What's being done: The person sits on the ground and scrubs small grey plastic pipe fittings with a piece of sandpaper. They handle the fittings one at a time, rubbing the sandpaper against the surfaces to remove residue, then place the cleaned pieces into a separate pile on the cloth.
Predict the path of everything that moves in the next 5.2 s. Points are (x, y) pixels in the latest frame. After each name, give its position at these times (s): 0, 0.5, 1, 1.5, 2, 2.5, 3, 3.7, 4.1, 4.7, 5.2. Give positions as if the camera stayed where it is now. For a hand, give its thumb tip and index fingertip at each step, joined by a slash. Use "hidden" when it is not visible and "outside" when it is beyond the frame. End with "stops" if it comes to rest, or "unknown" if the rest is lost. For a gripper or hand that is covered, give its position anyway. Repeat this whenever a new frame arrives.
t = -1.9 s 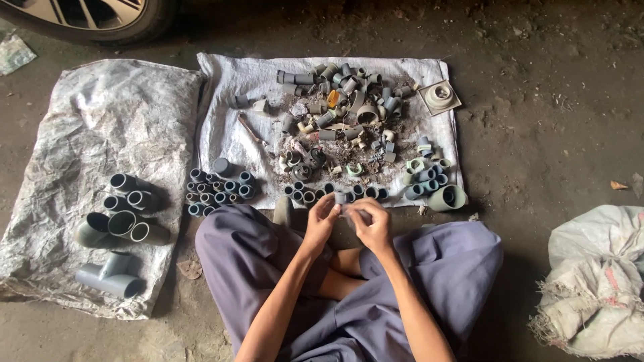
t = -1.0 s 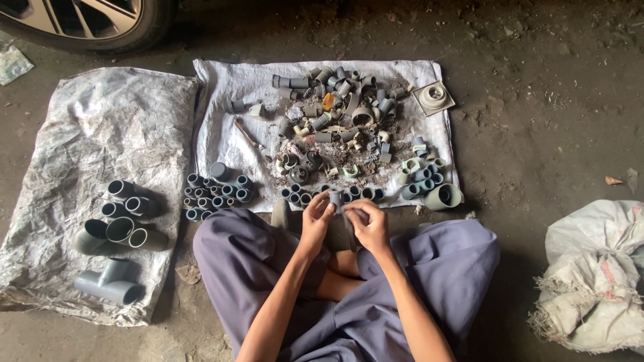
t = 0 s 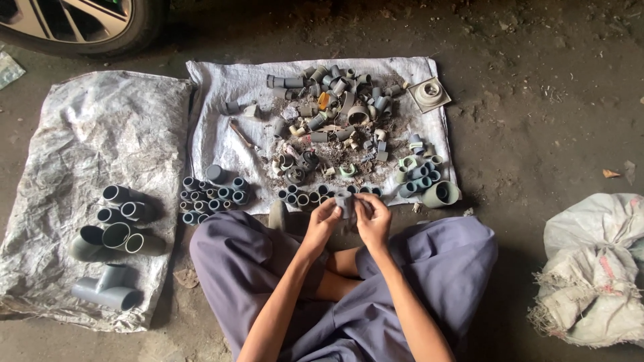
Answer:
piece of sandpaper: (354, 214) (353, 214) (354, 213) (349, 215) (357, 217) (349, 218) (350, 221) (346, 217) (350, 217) (343, 227) (342, 243)
left hand: (344, 205)/(347, 194) (335, 204)/(329, 190) (337, 205)/(339, 195) (339, 203)/(339, 189) (338, 203)/(346, 191) (335, 203)/(331, 190) (340, 208)/(329, 185) (337, 205)/(327, 185) (338, 204)/(328, 184) (340, 209)/(332, 185) (338, 213)/(334, 187)
right hand: (357, 201)/(354, 198) (347, 206)/(346, 205) (355, 201)/(354, 200) (354, 202)/(353, 200) (358, 200)/(359, 195) (346, 207)/(347, 205) (343, 213)/(345, 209) (341, 214)/(344, 204) (345, 213)/(350, 206) (344, 212)/(345, 211) (341, 215)/(341, 220)

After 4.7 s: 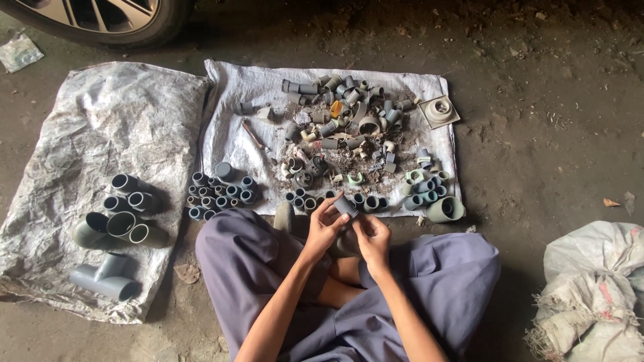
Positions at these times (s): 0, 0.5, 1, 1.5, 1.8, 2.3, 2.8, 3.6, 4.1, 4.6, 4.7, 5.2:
piece of sandpaper: (351, 234) (350, 250) (349, 246) (349, 252) (357, 246) (362, 248) (354, 254) (357, 238) (352, 254) (358, 250) (356, 234) (350, 250)
left hand: (350, 216)/(343, 191) (348, 220)/(345, 193) (350, 215)/(347, 203) (351, 214)/(355, 204) (354, 217)/(355, 209) (356, 213)/(355, 206) (353, 216)/(356, 205) (353, 212)/(352, 205) (349, 209)/(354, 207) (351, 214)/(359, 214) (351, 210)/(356, 214) (348, 212)/(352, 205)
right hand: (353, 219)/(353, 218) (350, 222)/(349, 226) (350, 220)/(348, 223) (345, 221)/(346, 228) (354, 221)/(354, 224) (358, 220)/(356, 232) (352, 219)/(351, 229) (354, 218)/(352, 232) (353, 220)/(351, 229) (359, 217)/(353, 226) (354, 219)/(350, 230) (350, 217)/(346, 229)

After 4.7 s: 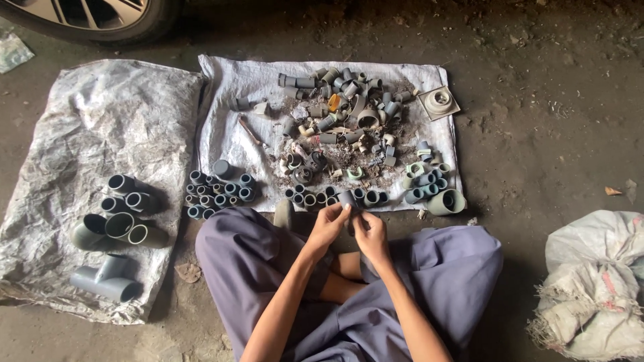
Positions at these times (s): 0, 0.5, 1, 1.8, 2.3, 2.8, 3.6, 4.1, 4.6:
piece of sandpaper: (356, 229) (351, 246) (349, 246) (357, 248) (354, 252) (349, 255) (368, 226) (368, 223) (363, 226)
left hand: (351, 206)/(357, 209) (348, 207)/(352, 200) (352, 204)/(361, 202) (351, 212)/(352, 197) (352, 210)/(358, 201) (350, 209)/(361, 208) (337, 199)/(343, 192) (343, 207)/(336, 192) (343, 208)/(341, 188)
right hand: (354, 214)/(350, 225) (350, 213)/(346, 224) (354, 209)/(352, 210) (354, 217)/(352, 230) (359, 212)/(357, 214) (341, 223)/(338, 227) (361, 212)/(370, 196) (362, 214)/(367, 206) (358, 217)/(357, 215)

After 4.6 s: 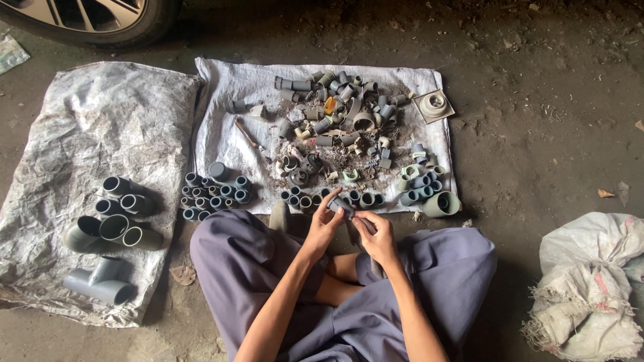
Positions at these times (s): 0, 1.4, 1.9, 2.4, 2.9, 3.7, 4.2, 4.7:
small grey pipe fitting: (340, 206) (344, 205) (349, 210) (347, 211) (350, 211) (353, 224) (346, 208) (349, 221)
piece of sandpaper: (359, 227) (354, 237) (349, 248) (350, 254) (353, 252) (359, 268) (356, 239) (349, 265)
left hand: (339, 209)/(337, 190) (342, 211)/(344, 205) (350, 212)/(351, 199) (348, 217)/(352, 207) (348, 213)/(354, 207) (357, 230)/(364, 225) (351, 209)/(353, 209) (351, 225)/(354, 225)
right hand: (354, 218)/(353, 216) (350, 218)/(355, 220) (347, 213)/(357, 219) (349, 227)/(348, 231) (353, 222)/(352, 229) (347, 239)/(350, 249) (348, 215)/(357, 227) (344, 236)/(345, 240)

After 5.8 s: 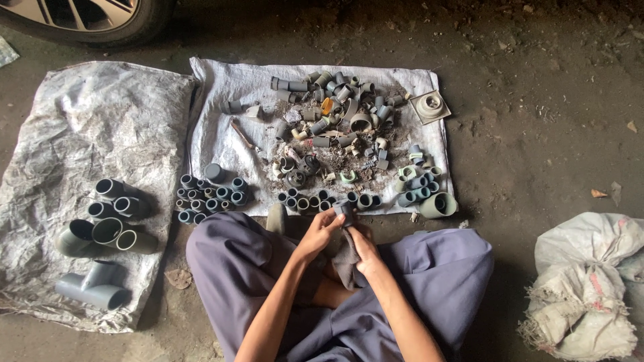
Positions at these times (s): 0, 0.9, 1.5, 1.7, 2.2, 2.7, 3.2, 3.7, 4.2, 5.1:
small grey pipe fitting: (344, 212) (346, 229) (328, 201) (334, 206) (344, 207) (358, 207) (367, 197) (420, 197) (458, 171) (450, 174)
piece of sandpaper: (346, 252) (358, 271) (349, 232) (350, 225) (362, 222) (351, 234) (348, 214) (344, 205) (339, 207) (345, 201)
left hand: (348, 211)/(353, 212) (344, 226)/(354, 227) (318, 199)/(331, 206) (331, 200)/(342, 207) (345, 212)/(349, 208) (347, 213)/(339, 226) (354, 217)/(350, 218) (343, 202)/(343, 211) stops
right hand: (339, 221)/(337, 223) (340, 246)/(340, 251) (350, 218)/(355, 213) (347, 219)/(350, 212) (366, 206)/(367, 199) (363, 212)/(358, 205) (366, 199)/(364, 202) (410, 199)/(427, 189) (453, 176)/(462, 164) (446, 176)/(450, 164)

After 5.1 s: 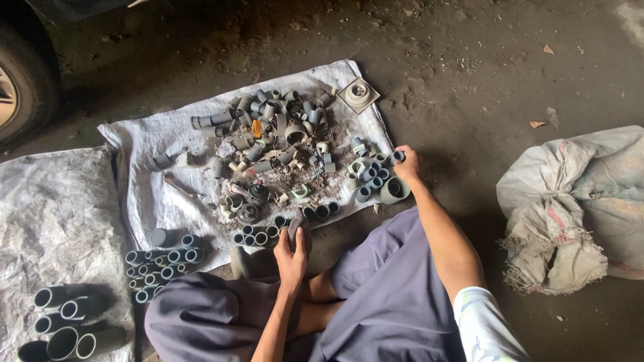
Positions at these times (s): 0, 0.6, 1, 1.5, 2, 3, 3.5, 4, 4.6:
pale green pipe fitting: (350, 184) (350, 184) (350, 184) (350, 184) (350, 184) (344, 175) stops
right hand: (395, 161)/(395, 149) (391, 162)/(390, 148) (384, 157)/(391, 143) (355, 175)/(361, 154) (353, 176)/(353, 158) (354, 190)/(355, 186) (352, 192)/(356, 189) stops

